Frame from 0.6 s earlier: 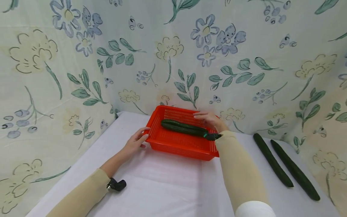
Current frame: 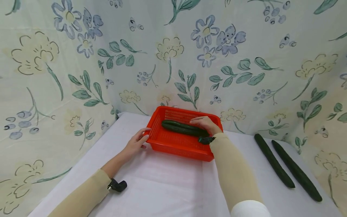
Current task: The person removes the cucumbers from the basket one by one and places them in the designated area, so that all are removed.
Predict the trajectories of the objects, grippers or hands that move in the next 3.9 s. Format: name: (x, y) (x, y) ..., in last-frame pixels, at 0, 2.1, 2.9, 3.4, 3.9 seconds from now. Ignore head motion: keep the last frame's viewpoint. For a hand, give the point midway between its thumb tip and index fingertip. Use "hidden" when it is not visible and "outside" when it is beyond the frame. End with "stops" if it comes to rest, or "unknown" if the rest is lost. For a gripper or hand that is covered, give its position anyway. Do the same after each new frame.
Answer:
right hand: (194, 121) (191, 135) (191, 136) unknown

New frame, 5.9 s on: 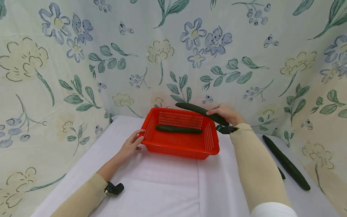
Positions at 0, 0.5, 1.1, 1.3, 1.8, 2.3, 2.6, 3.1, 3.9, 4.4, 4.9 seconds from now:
dark green cucumber: (203, 112) (218, 113) (237, 120) (242, 122) (245, 131) (248, 139) (248, 141) (247, 146) (249, 149) stops
right hand: (209, 113) (224, 114) (244, 123) (249, 126) unknown

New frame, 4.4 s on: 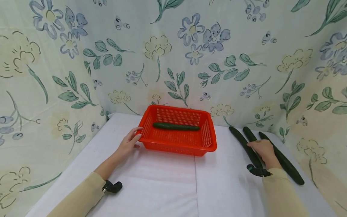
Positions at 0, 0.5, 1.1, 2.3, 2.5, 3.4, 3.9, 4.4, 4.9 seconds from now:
right hand: (254, 145) (252, 135) (243, 124) (217, 110) (212, 108) (191, 109) (185, 113) (182, 121) (186, 125)

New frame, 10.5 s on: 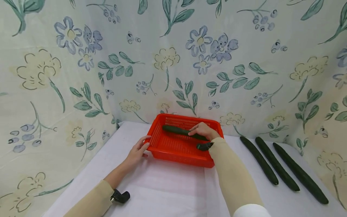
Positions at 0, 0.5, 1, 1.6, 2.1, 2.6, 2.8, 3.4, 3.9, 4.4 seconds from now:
dark green cucumber: (187, 133) (190, 128) (197, 124) (210, 121) (220, 120) (229, 122) (234, 124) (243, 133) (247, 139) (250, 147)
right hand: (191, 133) (196, 128) (202, 125) (215, 121) (223, 120) (235, 124) (239, 126) (249, 134) (254, 139) (254, 146)

